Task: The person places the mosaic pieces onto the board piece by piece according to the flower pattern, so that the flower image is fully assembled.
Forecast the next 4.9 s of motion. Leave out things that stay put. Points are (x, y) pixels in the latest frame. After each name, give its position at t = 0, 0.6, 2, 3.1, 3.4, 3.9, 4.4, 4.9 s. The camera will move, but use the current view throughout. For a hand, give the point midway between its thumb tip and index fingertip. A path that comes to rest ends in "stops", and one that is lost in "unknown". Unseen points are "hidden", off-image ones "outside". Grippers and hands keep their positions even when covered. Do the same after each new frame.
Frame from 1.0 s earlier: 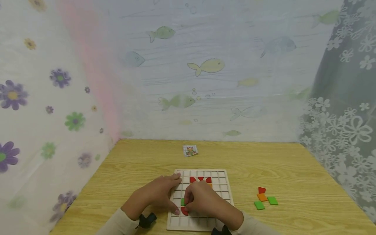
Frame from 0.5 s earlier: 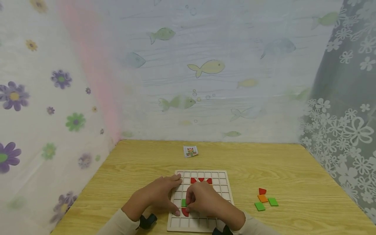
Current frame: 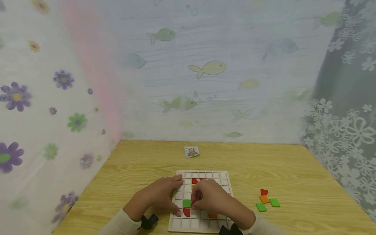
orange square mosaic tile: (264, 199) (264, 199) (265, 199) (257, 197) (246, 196) (228, 199) (216, 201) (205, 209)
right hand: (190, 206) (214, 201) (260, 198) (252, 199) (241, 198) (224, 201) (212, 202) (200, 211)

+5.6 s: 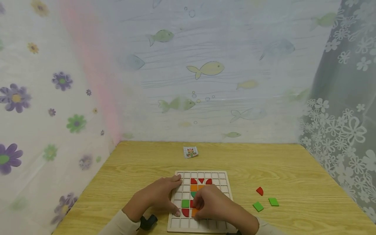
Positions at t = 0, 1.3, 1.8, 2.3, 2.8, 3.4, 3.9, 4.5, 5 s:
green square mosaic tile: (258, 206) (258, 206) (258, 206) (258, 206) (258, 206) (258, 206) (258, 206) (254, 204) (244, 204)
right hand: (192, 214) (191, 215) (197, 210) (214, 203) (237, 197) (253, 200) (254, 205) (251, 205) (241, 205)

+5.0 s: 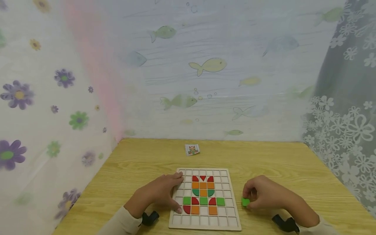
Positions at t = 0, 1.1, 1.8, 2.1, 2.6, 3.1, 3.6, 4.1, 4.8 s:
green square mosaic tile: (246, 202) (223, 206) (208, 210) (204, 210) stops
right hand: (243, 203) (220, 207) (205, 211) (202, 211) (200, 212) (200, 213) (201, 211) (211, 202) (240, 191)

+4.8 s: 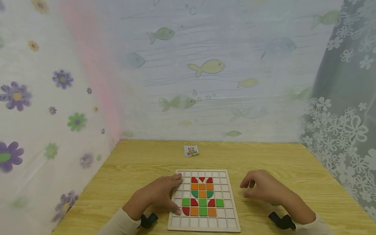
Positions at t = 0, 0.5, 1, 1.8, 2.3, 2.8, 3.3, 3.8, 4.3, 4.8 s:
red quarter-circle mosaic tile: (260, 190) (260, 190) (260, 191) (261, 190) (257, 189) (248, 190) (237, 198) (226, 206) (222, 210) (219, 212)
right hand: (239, 192) (255, 185) (258, 190) (258, 192) (254, 188) (244, 190) (233, 197) (224, 204) (219, 207) (216, 210)

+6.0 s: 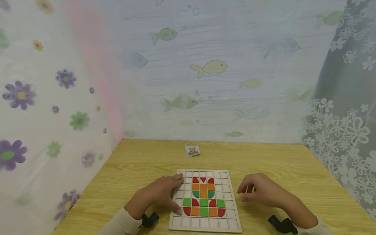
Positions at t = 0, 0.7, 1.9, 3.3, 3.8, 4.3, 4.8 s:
green square mosaic tile: (276, 201) (276, 201) (275, 201) (235, 202) (224, 211) (211, 217) (207, 219)
right hand: (237, 196) (272, 192) (275, 202) (234, 203) (225, 212) (210, 218) (206, 220)

